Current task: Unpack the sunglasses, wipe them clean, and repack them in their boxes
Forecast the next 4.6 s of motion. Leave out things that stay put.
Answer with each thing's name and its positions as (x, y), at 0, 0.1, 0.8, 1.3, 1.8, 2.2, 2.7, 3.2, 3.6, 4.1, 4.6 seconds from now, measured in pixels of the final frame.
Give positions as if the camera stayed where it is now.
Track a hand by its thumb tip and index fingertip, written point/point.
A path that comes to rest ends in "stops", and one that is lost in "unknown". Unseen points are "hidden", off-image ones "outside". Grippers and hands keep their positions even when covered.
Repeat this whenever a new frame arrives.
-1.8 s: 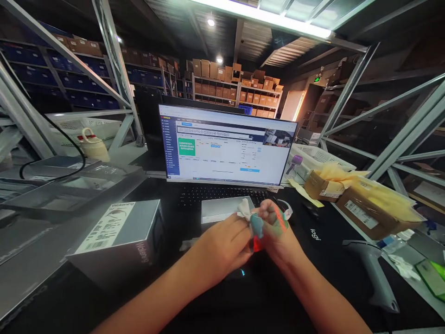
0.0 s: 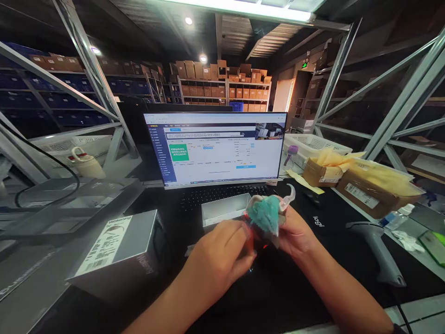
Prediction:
mirrored sunglasses with clear arms: (264, 219) (259, 223) (264, 226) (262, 221) (257, 215) (243, 221) (248, 212) (242, 257) (246, 242) (226, 219) (228, 216)
light grey cleaning cloth: (266, 214) (255, 226) (257, 225) (277, 206) (265, 211) (258, 216) (263, 212) (246, 247) (269, 238) (238, 213) (269, 194)
left hand: (251, 248)/(251, 243) (249, 247)/(249, 244) (254, 252)/(257, 245) (250, 243)/(251, 245) (239, 234)/(240, 241) (238, 229)/(234, 229) (245, 248)/(246, 218) (231, 241)/(247, 222) (223, 234)/(236, 223) (210, 223)/(218, 210) (199, 223)/(208, 208)
right hand: (268, 221)/(264, 208) (257, 234)/(258, 226) (253, 230)/(260, 221) (275, 213)/(270, 202) (274, 201)/(264, 192) (257, 213)/(259, 213) (257, 213)/(262, 210) (237, 250)/(238, 248) (271, 247)/(271, 245) (250, 241)/(230, 235) (279, 191)/(278, 187)

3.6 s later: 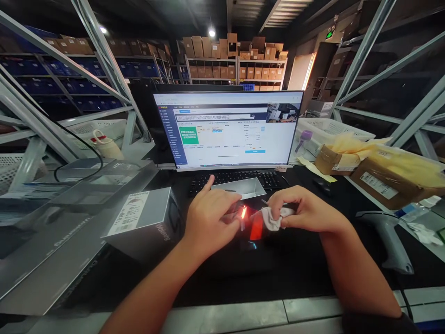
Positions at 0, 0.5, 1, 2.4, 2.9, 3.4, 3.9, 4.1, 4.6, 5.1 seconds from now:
mirrored sunglasses with clear arms: (252, 219) (233, 198) (236, 194) (234, 198) (235, 200) (247, 213) (243, 216) (244, 215) (247, 212) (250, 210)
light grey cleaning cloth: (274, 217) (245, 191) (277, 176) (262, 198) (245, 204) (246, 219) (235, 225) (243, 220) (240, 215) (251, 212)
left hand: (231, 211)/(242, 202) (218, 201)/(226, 189) (207, 199)/(216, 186) (210, 199)/(217, 188) (210, 201)/(218, 188) (224, 203)/(231, 196) (219, 203)/(226, 195) (219, 205)/(228, 196) (217, 210)/(229, 197) (221, 209)/(233, 199)
right hand: (276, 225)/(276, 223) (256, 217)/(237, 210) (287, 174)/(286, 170) (261, 187)/(266, 187) (254, 204)/(248, 184) (252, 217)/(250, 210) (233, 252)/(231, 225) (233, 232)/(240, 217) (239, 214)/(234, 210) (252, 208)/(251, 207)

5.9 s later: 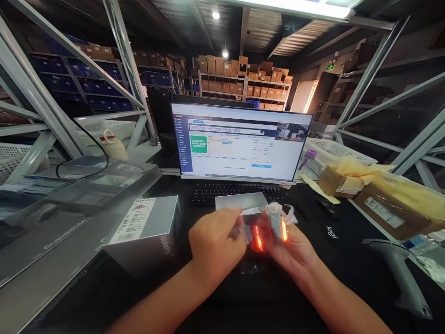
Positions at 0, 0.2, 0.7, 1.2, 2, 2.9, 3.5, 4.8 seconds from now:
mirrored sunglasses with clear arms: (266, 230) (263, 232) (261, 229) (249, 214) (253, 221) (278, 207) (304, 220) (292, 228)
light grey cleaning cloth: (277, 219) (258, 238) (276, 227) (307, 233) (299, 243) stops
left hand: (232, 220)/(243, 212) (231, 223)/(243, 215) (223, 219)/(237, 209) (220, 219)/(232, 205) (225, 221)/(237, 209) (278, 235)/(273, 234) (288, 312)/(279, 226) (291, 227)/(291, 234)
right hand: (275, 218)/(271, 215) (257, 236)/(255, 246) (278, 224)/(269, 214) (305, 234)/(297, 235) (279, 212)/(272, 206) (326, 205)/(323, 211) (354, 245)/(366, 265) outside

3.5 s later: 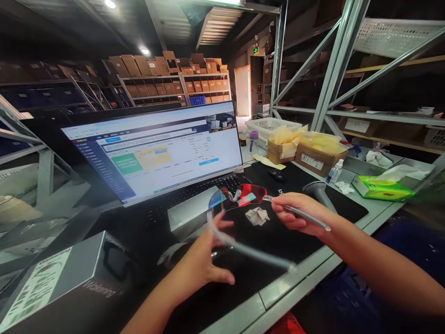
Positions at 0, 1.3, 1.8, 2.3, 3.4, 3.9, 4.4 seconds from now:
mirrored sunglasses with clear arms: (236, 199) (235, 208) (271, 237) (279, 236) (295, 233) (270, 213) (237, 202)
small clear spray bottle: (335, 172) (335, 172) (357, 176) (339, 267) (338, 309) (361, 176) (343, 168)
left hand: (237, 279)/(225, 212) (233, 208)/(237, 213) (260, 224)/(277, 234) unknown
right hand: (270, 201)/(281, 211) (339, 164)/(344, 160) (343, 177)/(357, 161) (334, 268)/(311, 234) outside/(315, 282) (351, 169)/(366, 159) (332, 161)/(347, 153)

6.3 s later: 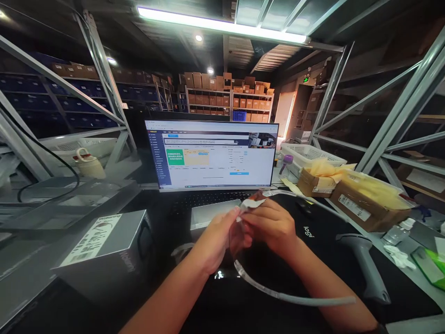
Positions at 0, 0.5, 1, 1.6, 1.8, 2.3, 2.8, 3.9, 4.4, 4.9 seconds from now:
mirrored sunglasses with clear arms: (243, 221) (248, 219) (247, 221) (248, 219) (246, 218) (245, 221) (248, 223) (252, 214) (254, 207) (256, 206)
light grey cleaning cloth: (252, 204) (261, 205) (257, 203) (258, 207) (252, 211) (253, 243) (257, 210) (259, 215) (255, 214) (255, 234)
left hand: (244, 206)/(247, 225) (249, 209)/(252, 229) (250, 209)/(252, 227) (246, 208)/(251, 227) (244, 206)/(248, 227) (246, 209)/(251, 232) (247, 214)/(251, 236) (245, 233)/(238, 229) (244, 221)/(239, 211) (245, 219)/(245, 214)
right hand: (250, 221)/(241, 216) (260, 217)/(248, 213) (256, 219)/(244, 216) (259, 214)/(249, 204) (258, 213)/(247, 209) (257, 216)/(246, 214) (258, 226)/(246, 228) (273, 196)/(274, 191) (269, 209)/(266, 203) (246, 229)/(254, 226)

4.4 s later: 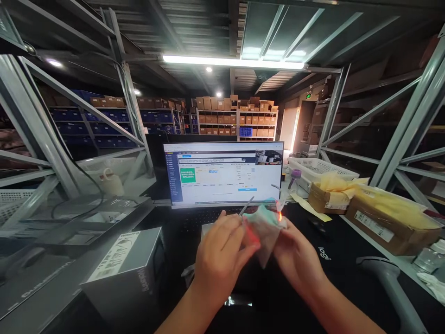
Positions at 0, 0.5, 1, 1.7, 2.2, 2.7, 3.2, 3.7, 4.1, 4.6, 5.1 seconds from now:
mirrored sunglasses with clear arms: (263, 225) (264, 224) (271, 234) (263, 229) (264, 250) (270, 255) (270, 246) (252, 214) (263, 224) (275, 230) (273, 232)
light grey cleaning cloth: (264, 232) (266, 252) (281, 248) (275, 251) (276, 243) (296, 255) (304, 219) (305, 208) (267, 231) (277, 231) (269, 236)
left hand: (253, 239)/(248, 230) (254, 237)/(254, 232) (259, 244)/(262, 243) (257, 243)/(255, 235) (255, 248)/(262, 243) (259, 254)/(267, 249) (261, 256)/(261, 242) (252, 238)/(245, 229) (265, 244)/(259, 235) (273, 253)/(268, 244) (271, 253)/(269, 247)
right hand: (277, 227)/(274, 221) (255, 248)/(263, 245) (288, 217)/(293, 224) (280, 226)/(298, 230) (276, 248)/(290, 250) (298, 263)/(315, 257) (304, 205)/(310, 200) (316, 210)/(317, 195) (269, 230)/(260, 226) (275, 227)/(271, 222) (268, 238)/(271, 232)

